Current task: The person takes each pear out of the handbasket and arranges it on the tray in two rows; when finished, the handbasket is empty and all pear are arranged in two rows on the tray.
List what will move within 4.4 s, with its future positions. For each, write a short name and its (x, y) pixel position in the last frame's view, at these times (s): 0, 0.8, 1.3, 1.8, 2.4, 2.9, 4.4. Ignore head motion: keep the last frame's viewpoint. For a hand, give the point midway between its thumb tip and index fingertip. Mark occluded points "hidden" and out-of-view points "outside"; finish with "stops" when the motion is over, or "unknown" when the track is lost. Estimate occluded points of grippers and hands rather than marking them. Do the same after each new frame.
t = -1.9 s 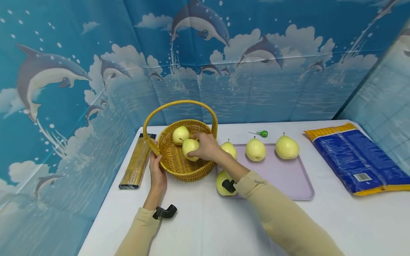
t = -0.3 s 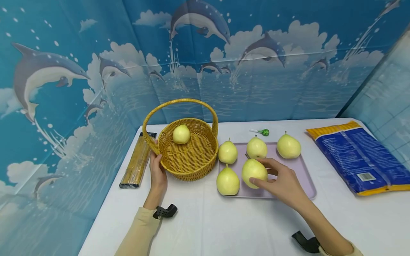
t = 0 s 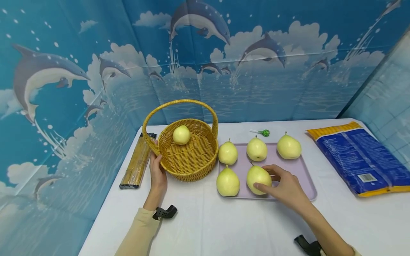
right hand: (264, 175) (268, 178) (270, 177) (268, 178) (272, 172) (271, 157) (190, 127)

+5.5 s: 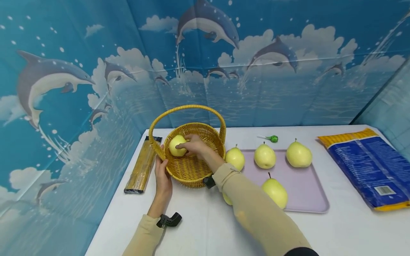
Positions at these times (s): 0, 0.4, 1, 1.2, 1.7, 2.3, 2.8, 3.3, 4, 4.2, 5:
yellow-green pear: (178, 146) (178, 151) (180, 154) (182, 155) (189, 157) (211, 162) (239, 170) (274, 173) (307, 182) (305, 188) (303, 186)
right hand: (186, 142) (185, 149) (187, 153) (189, 153) (195, 154) (218, 159) (248, 165) (283, 168) (317, 177) (316, 183) (312, 183)

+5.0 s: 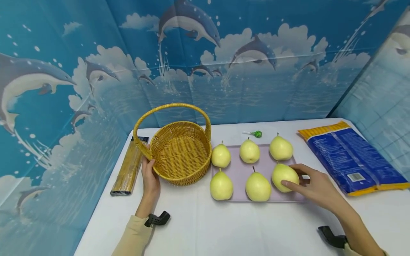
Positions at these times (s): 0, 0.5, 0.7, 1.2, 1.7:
yellow-green pear: (285, 178) (287, 181) (291, 182) (297, 185) (297, 185)

